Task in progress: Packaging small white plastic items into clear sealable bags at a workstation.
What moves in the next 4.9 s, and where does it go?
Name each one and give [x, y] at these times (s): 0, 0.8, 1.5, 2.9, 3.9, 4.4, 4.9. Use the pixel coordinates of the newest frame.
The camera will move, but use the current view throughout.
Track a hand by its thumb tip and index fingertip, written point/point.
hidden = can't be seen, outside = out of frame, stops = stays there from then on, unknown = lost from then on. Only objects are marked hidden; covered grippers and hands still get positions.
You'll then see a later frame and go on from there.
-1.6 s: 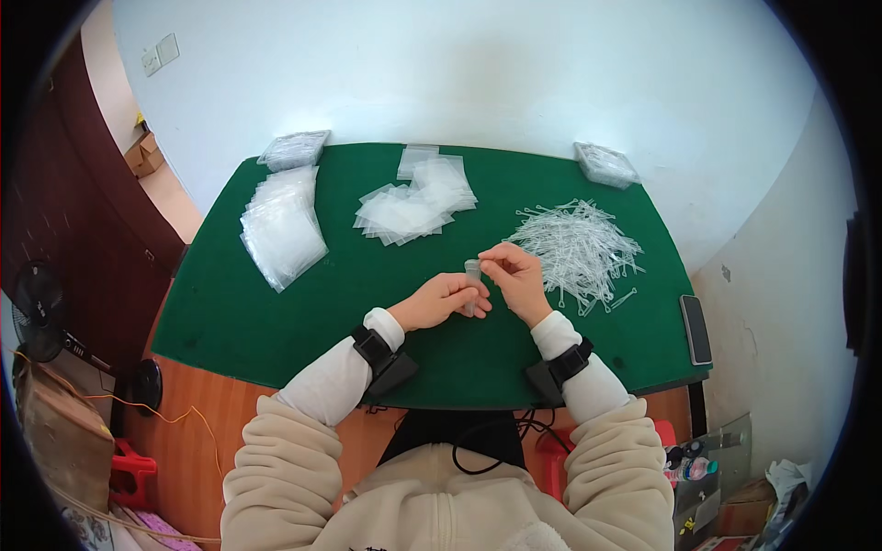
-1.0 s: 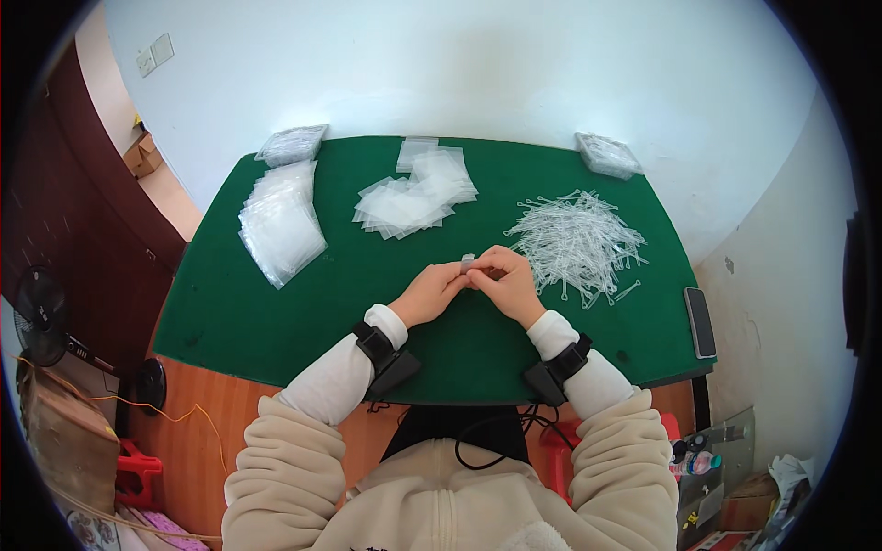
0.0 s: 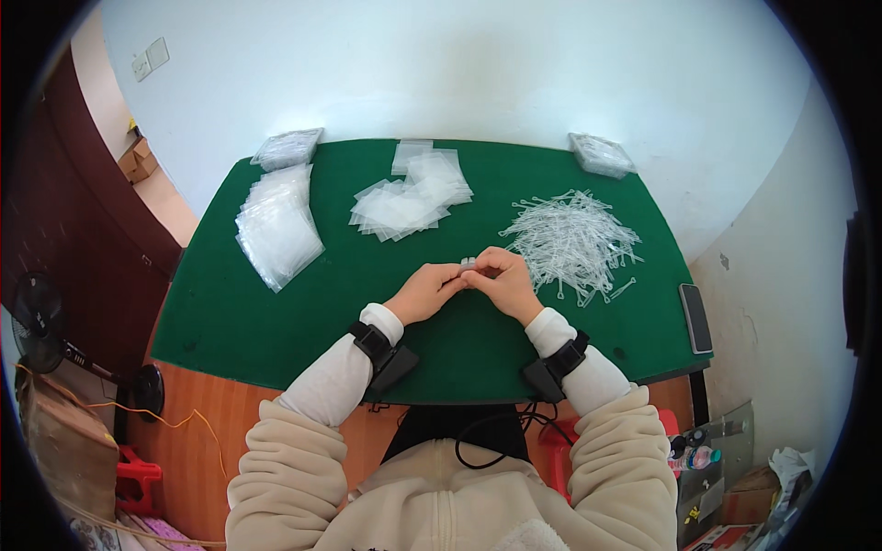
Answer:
bundle of small clear plastic sticks: [469, 264] [362, 223] [409, 235] [429, 247] [427, 244] [419, 241] [429, 239]
clear zip bag: hidden [415, 211] [466, 273] [475, 278] [462, 305] [444, 310] [445, 293]
left hand: [466, 284]/[469, 281] [363, 215]/[373, 211] [403, 222]/[416, 223] [431, 243]/[441, 243] [434, 249]/[445, 255] [426, 238]/[437, 241] [434, 250]/[440, 253]
right hand: [468, 277]/[472, 272] [425, 216]/[423, 211] [466, 305]/[473, 280] [437, 271]/[457, 220] [450, 280]/[448, 273] [446, 280]/[451, 274] [449, 270]/[449, 261]

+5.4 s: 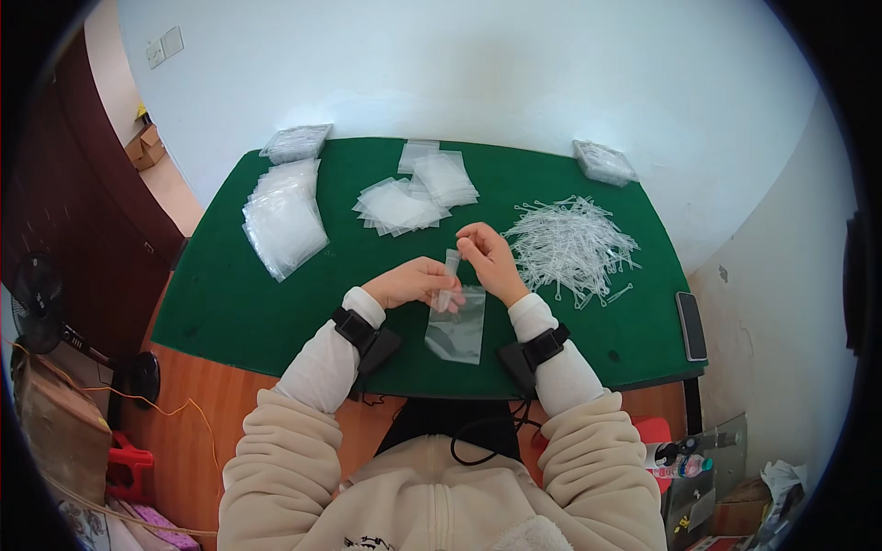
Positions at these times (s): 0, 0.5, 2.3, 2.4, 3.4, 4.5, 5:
bundle of small clear plastic sticks: [448, 278] [450, 290] [440, 239] [440, 239] [427, 247] [445, 239] [442, 253]
clear zip bag: [456, 324] [452, 337] [444, 253] [444, 253] [429, 251] [449, 242] [442, 249]
left hand: [453, 279]/[457, 291] [456, 293]/[459, 307] [438, 248]/[435, 232] [441, 252]/[438, 236] [435, 247]/[435, 237] [422, 233]/[428, 234] [419, 231]/[422, 235]
right hand: [461, 243]/[462, 241] [449, 259]/[455, 265] [466, 243]/[463, 244] [464, 245]/[462, 245] [452, 262]/[451, 260] [474, 233]/[473, 244] [473, 234]/[473, 244]

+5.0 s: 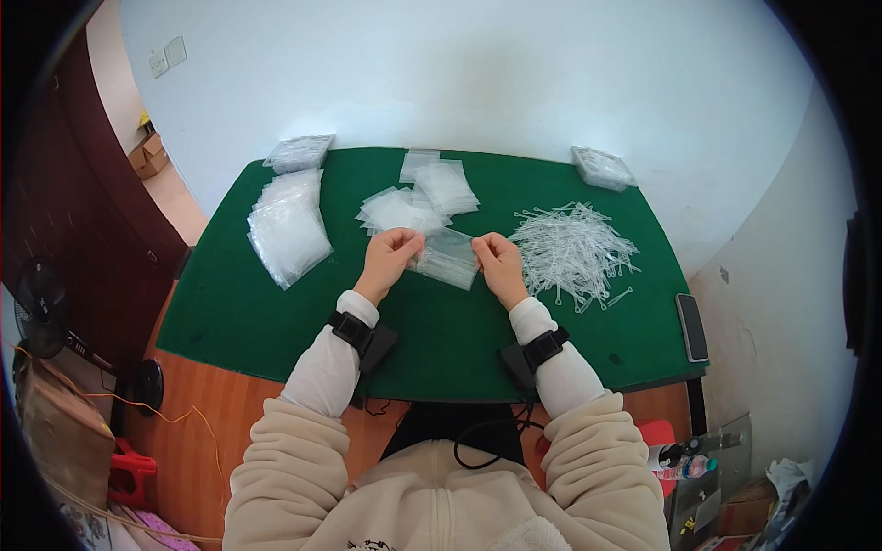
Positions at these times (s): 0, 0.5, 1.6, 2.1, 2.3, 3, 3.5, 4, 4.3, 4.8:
bundle of small clear plastic sticks: [444, 260] [442, 253] [439, 249] [452, 239] [451, 239] [440, 253] [444, 266] [456, 300] [462, 287] [453, 304]
clear zip bag: [444, 256] [442, 245] [439, 239] [448, 233] [448, 233] [440, 256] [444, 268] [453, 303] [459, 283] [452, 303]
left hand: [421, 238]/[424, 243] [416, 233]/[419, 238] [404, 225]/[408, 239] [416, 242]/[412, 214] [418, 253]/[427, 224] [417, 237]/[417, 240] [422, 245]/[421, 255] [447, 277]/[440, 283] [437, 267]/[432, 272] [442, 270]/[439, 271]
right hand: [474, 241]/[474, 251] [496, 228]/[487, 240] [464, 248]/[463, 256] [472, 243]/[470, 251] [473, 243]/[470, 251] [467, 246]/[466, 250] [482, 240]/[483, 249] [456, 264]/[458, 269] [469, 250]/[471, 256] [453, 267]/[454, 269]

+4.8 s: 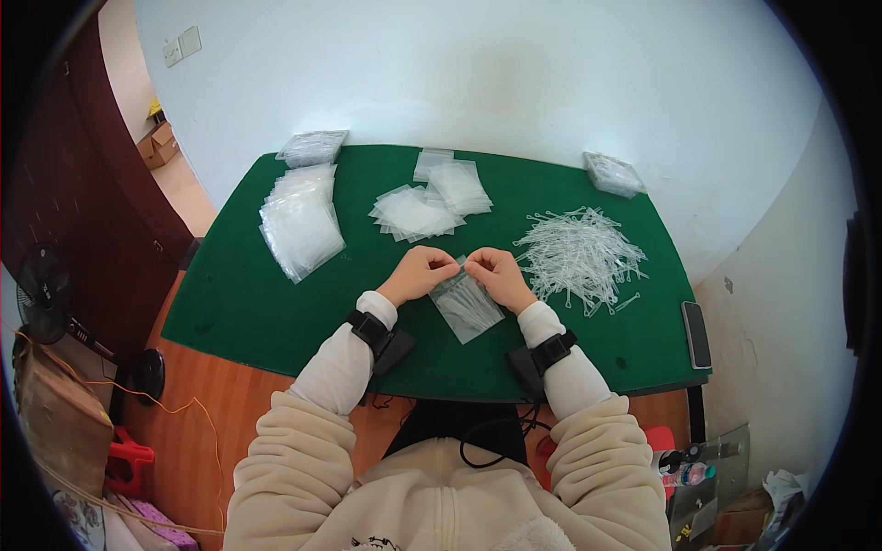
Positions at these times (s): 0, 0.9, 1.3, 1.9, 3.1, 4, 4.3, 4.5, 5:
bundle of small clear plastic sticks: [466, 303] [468, 288] [469, 295] [465, 301] [475, 325] [486, 327] [475, 319] [478, 316] [463, 329]
clear zip bag: [464, 302] [466, 284] [469, 292] [465, 299] [474, 322] [483, 323] [474, 312] [474, 311] [460, 325]
left hand: [456, 269]/[453, 270] [445, 262]/[443, 259] [452, 265]/[451, 266] [459, 272]/[454, 269] [474, 291]/[469, 295] [468, 291]/[464, 291] [462, 283]/[457, 282] [457, 283]/[453, 282] [470, 294]/[464, 290]
right hand: [468, 266]/[468, 269] [475, 258]/[474, 251] [472, 264]/[473, 263] [468, 265]/[471, 263] [480, 285]/[481, 285] [478, 287]/[480, 287] [490, 286]/[492, 285] [495, 282]/[497, 283] [478, 293]/[480, 291]

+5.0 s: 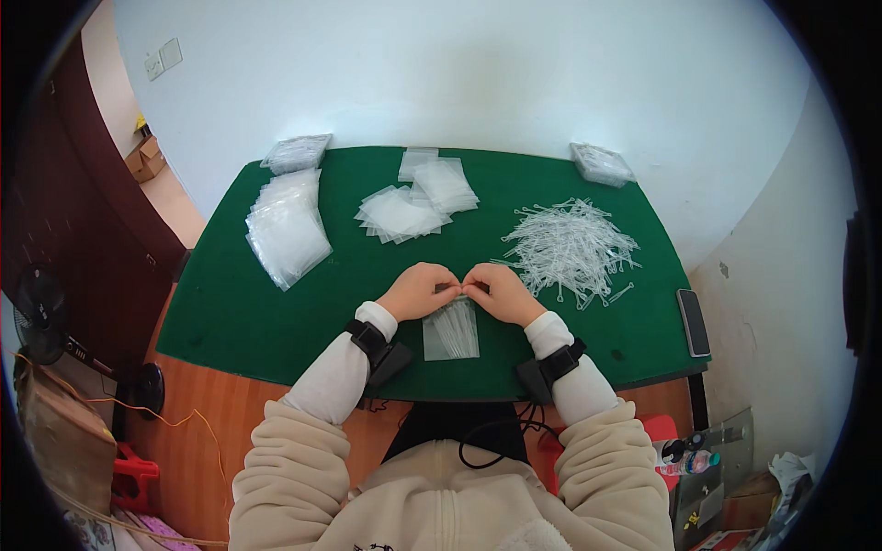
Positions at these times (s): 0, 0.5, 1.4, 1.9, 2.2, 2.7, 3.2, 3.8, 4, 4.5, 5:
bundle of small clear plastic sticks: [453, 329] [465, 316] [471, 315] [482, 308] [480, 316] [470, 299] [453, 327] [447, 329] [452, 315] [467, 327] [465, 317]
clear zip bag: [451, 325] [461, 310] [467, 310] [478, 305] [476, 312] [471, 296] [458, 324] [454, 326] [459, 311] [474, 324] [469, 313]
left hand: [458, 293]/[453, 290] [442, 283]/[438, 282] [444, 282]/[440, 281] [438, 294]/[445, 287] [448, 290]/[467, 266] [451, 283]/[453, 282] [455, 297]/[451, 298] [457, 297]/[453, 295] [448, 282]/[444, 281] [459, 294]/[455, 292] [451, 283]/[448, 283]
right hand: [467, 292]/[469, 289] [481, 281]/[483, 277] [482, 275]/[486, 273] [485, 265]/[483, 268] [478, 272]/[472, 274] [474, 275]/[469, 276] [467, 281]/[465, 284] [469, 288]/[474, 289] [478, 278]/[483, 279] [467, 294]/[472, 291] [471, 282]/[474, 280]

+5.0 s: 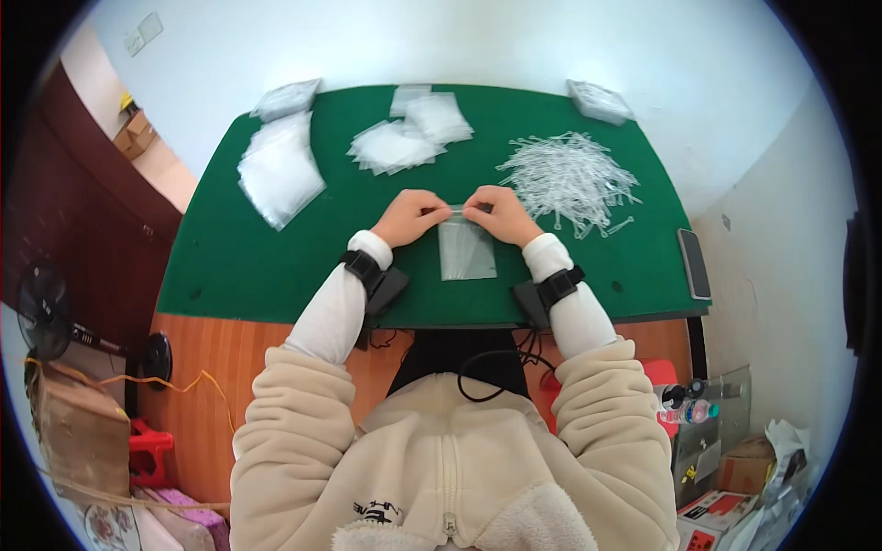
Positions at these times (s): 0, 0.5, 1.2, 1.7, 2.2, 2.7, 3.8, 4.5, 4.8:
bundle of small clear plastic sticks: [462, 248] [464, 248] [458, 247] [468, 241] [455, 266] [456, 253] [463, 266] [459, 250] [460, 251]
clear zip bag: [466, 244] [468, 242] [462, 239] [470, 235] [459, 264] [460, 245] [467, 263] [462, 245] [462, 246]
left hand: [447, 214]/[444, 214] [444, 218]/[440, 218] [438, 210]/[434, 211] [437, 208]/[432, 211] [454, 229]/[450, 227] [446, 214]/[445, 219] [453, 228]/[450, 235] [440, 211]/[441, 220] [442, 214]/[442, 223]
right hand: [467, 212]/[470, 211] [474, 210]/[477, 209] [471, 203]/[474, 203] [479, 193]/[482, 196] [460, 217]/[464, 219] [470, 202]/[475, 209] [460, 228]/[463, 235] [474, 210]/[477, 219] [476, 208]/[478, 218]

